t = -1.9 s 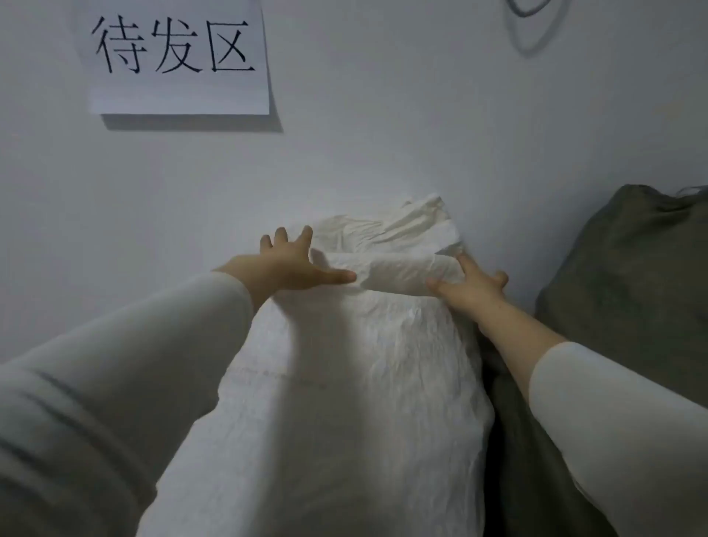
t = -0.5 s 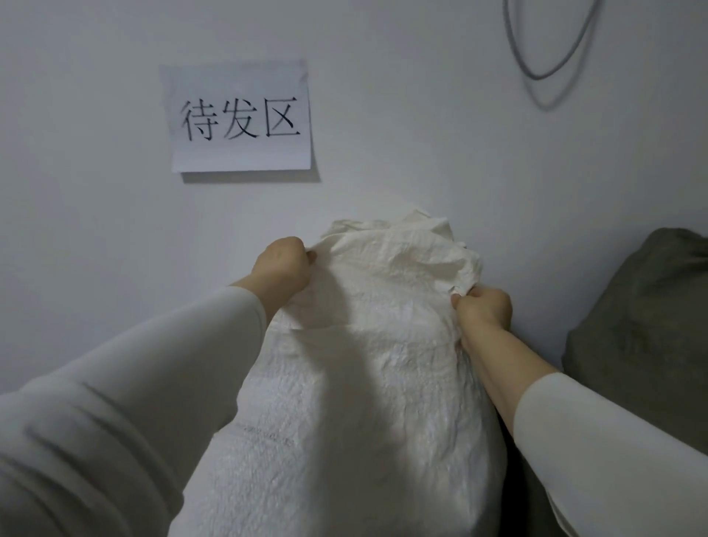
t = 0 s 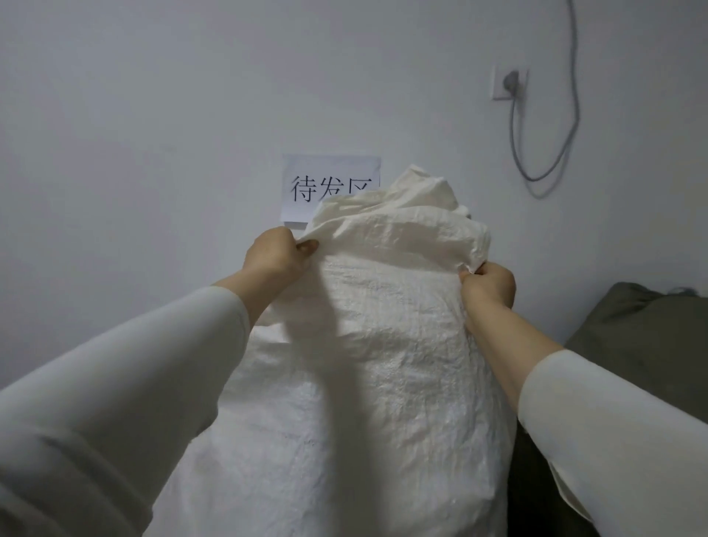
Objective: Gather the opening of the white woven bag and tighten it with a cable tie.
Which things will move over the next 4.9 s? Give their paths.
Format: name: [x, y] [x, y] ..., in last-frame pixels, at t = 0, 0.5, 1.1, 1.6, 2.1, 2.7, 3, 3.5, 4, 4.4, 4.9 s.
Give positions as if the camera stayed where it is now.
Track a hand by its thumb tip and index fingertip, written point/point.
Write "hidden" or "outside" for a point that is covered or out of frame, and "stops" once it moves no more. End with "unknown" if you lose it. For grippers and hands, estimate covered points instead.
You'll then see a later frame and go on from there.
white woven bag: [365, 376] [278, 463] outside outside outside outside outside outside outside outside outside
left hand: [310, 235]/[291, 258] [217, 333]/[197, 290] outside outside/[60, 260] [212, 372]/[178, 429] outside/[62, 330] [109, 492]/[101, 282] [172, 384]/[175, 309] [105, 305]/[106, 286] [157, 281]/[164, 307] [80, 485]/[45, 399]
right hand: [466, 267]/[462, 273] [446, 250]/[530, 220] outside/[229, 62] [256, 486]/[285, 479] [227, 512]/[349, 264] outside/[382, 349] outside/[410, 376] [345, 506]/[374, 432] [350, 469]/[383, 444] [371, 429]/[461, 405] [398, 472]/[415, 469]

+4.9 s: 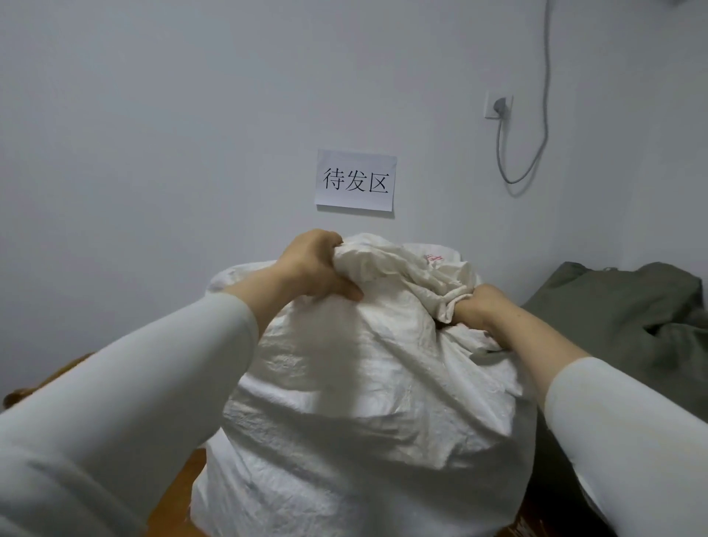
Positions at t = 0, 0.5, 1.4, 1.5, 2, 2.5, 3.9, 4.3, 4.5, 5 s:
white woven bag: [365, 393] [380, 360] hidden hidden outside outside outside outside outside outside
left hand: [360, 296]/[341, 270] [357, 203]/[353, 180] outside outside outside outside outside outside outside [220, 521]/outside
right hand: [452, 313]/[457, 313] [502, 199]/[505, 207] outside outside outside outside outside outside outside outside

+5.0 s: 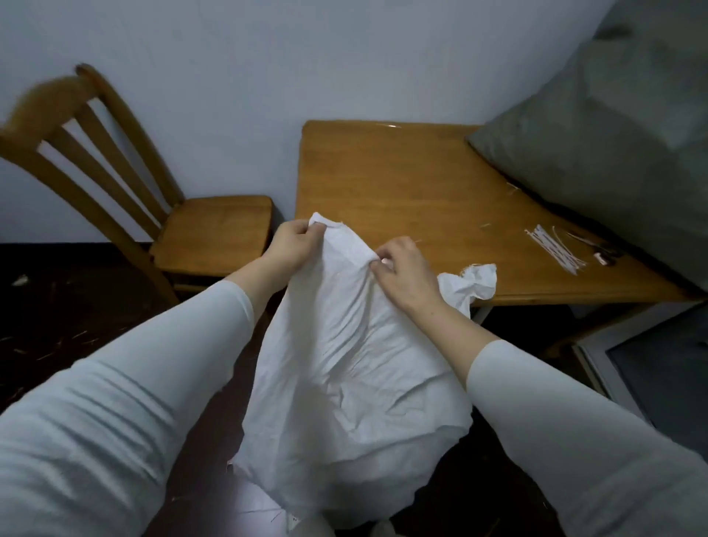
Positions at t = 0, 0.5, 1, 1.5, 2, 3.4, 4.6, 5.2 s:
white woven bag: [348, 382] [369, 415] [364, 395] [338, 380] [341, 397] [360, 407] [362, 411] [359, 414]
left hand: [323, 222]/[321, 235] [338, 292]/[337, 286] [330, 285]/[332, 282] [311, 239]/[317, 256] [345, 301]/[341, 286] [357, 328]/[354, 310] [387, 352]/[382, 319] [383, 332]/[375, 308]
right hand: [374, 260]/[372, 260] [356, 292]/[353, 264] [384, 267]/[385, 275] [373, 259]/[373, 275] [332, 275]/[343, 272] [395, 326]/[401, 320] [400, 301]/[380, 295] [409, 337]/[418, 307]

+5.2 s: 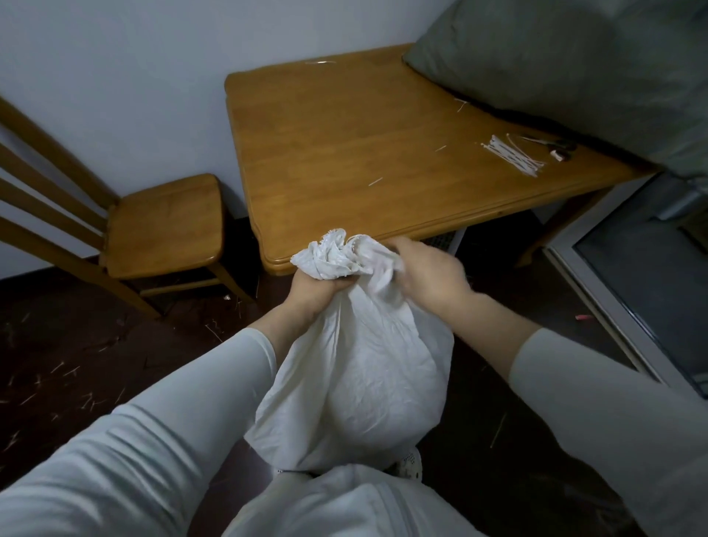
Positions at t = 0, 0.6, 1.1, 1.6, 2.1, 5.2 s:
white woven bag: [356, 360] [360, 360] [363, 357] [366, 355] [370, 350] [358, 341]
left hand: [361, 276]/[347, 254] [353, 275]/[339, 254] [364, 282]/[354, 260] [367, 279]/[351, 255] [380, 278]/[368, 256] [377, 324]/[355, 277]
right hand: [388, 275]/[390, 243] [462, 261]/[454, 240] [402, 232]/[384, 230] [363, 252]/[349, 225] [370, 248]/[366, 255] [375, 298]/[367, 293]

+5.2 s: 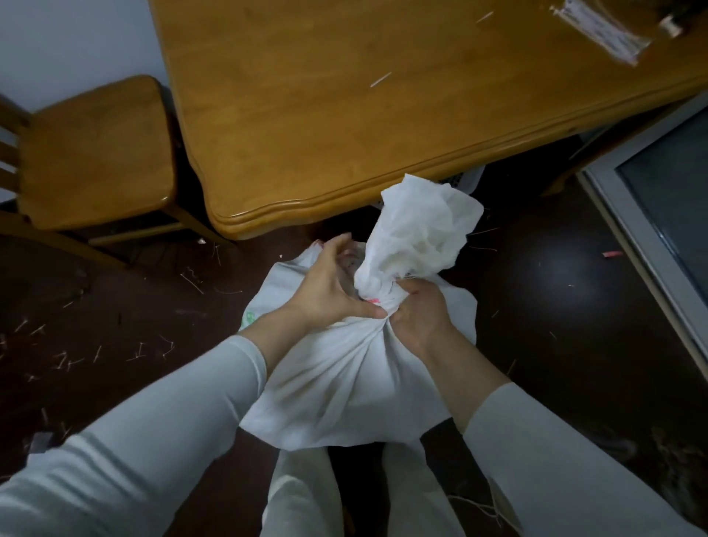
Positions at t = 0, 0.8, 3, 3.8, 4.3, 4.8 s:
white woven bag: [360, 338] [358, 329] [403, 304] [388, 320] [378, 326] [368, 334]
white cable tie: hidden hidden [497, 78] [498, 210] [452, 250] [409, 289]
left hand: [386, 316]/[353, 240] [373, 306]/[367, 299] [385, 258]/[361, 258] [398, 264]/[369, 252] unknown
right hand: [384, 275]/[370, 265] [352, 250]/[378, 249] [554, 70]/[534, 73] [476, 251]/[473, 254] unknown

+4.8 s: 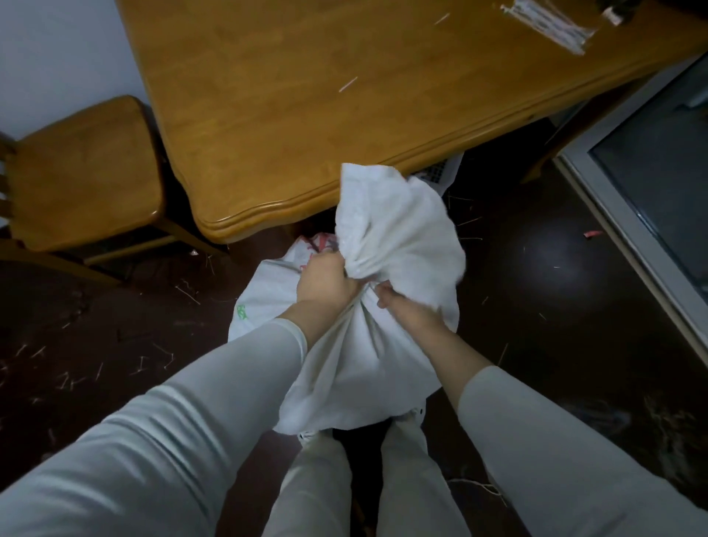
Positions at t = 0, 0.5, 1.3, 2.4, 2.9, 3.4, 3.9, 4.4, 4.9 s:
white woven bag: [354, 321] [355, 352] [354, 338] [357, 340] [355, 330] [357, 333] [357, 323] stops
white cable tie: [389, 278] [353, 316] [345, 313] [339, 320] [346, 313] [352, 308] [354, 301] [354, 306] [357, 308]
left hand: [367, 267]/[349, 258] [364, 315]/[341, 324] [348, 312]/[343, 313] [342, 330]/[348, 320] [353, 302]/[343, 310] [347, 308]/[349, 314] [349, 302]/[347, 298] [350, 313]/[343, 303] [353, 312]/[343, 304]
right hand: [386, 290]/[385, 309] [357, 320]/[358, 315] [351, 313]/[348, 313] [344, 308]/[341, 308] [362, 293]/[359, 289] [357, 301]/[357, 307] [357, 297]/[357, 301] [357, 303]/[358, 304] [361, 303]/[361, 307]

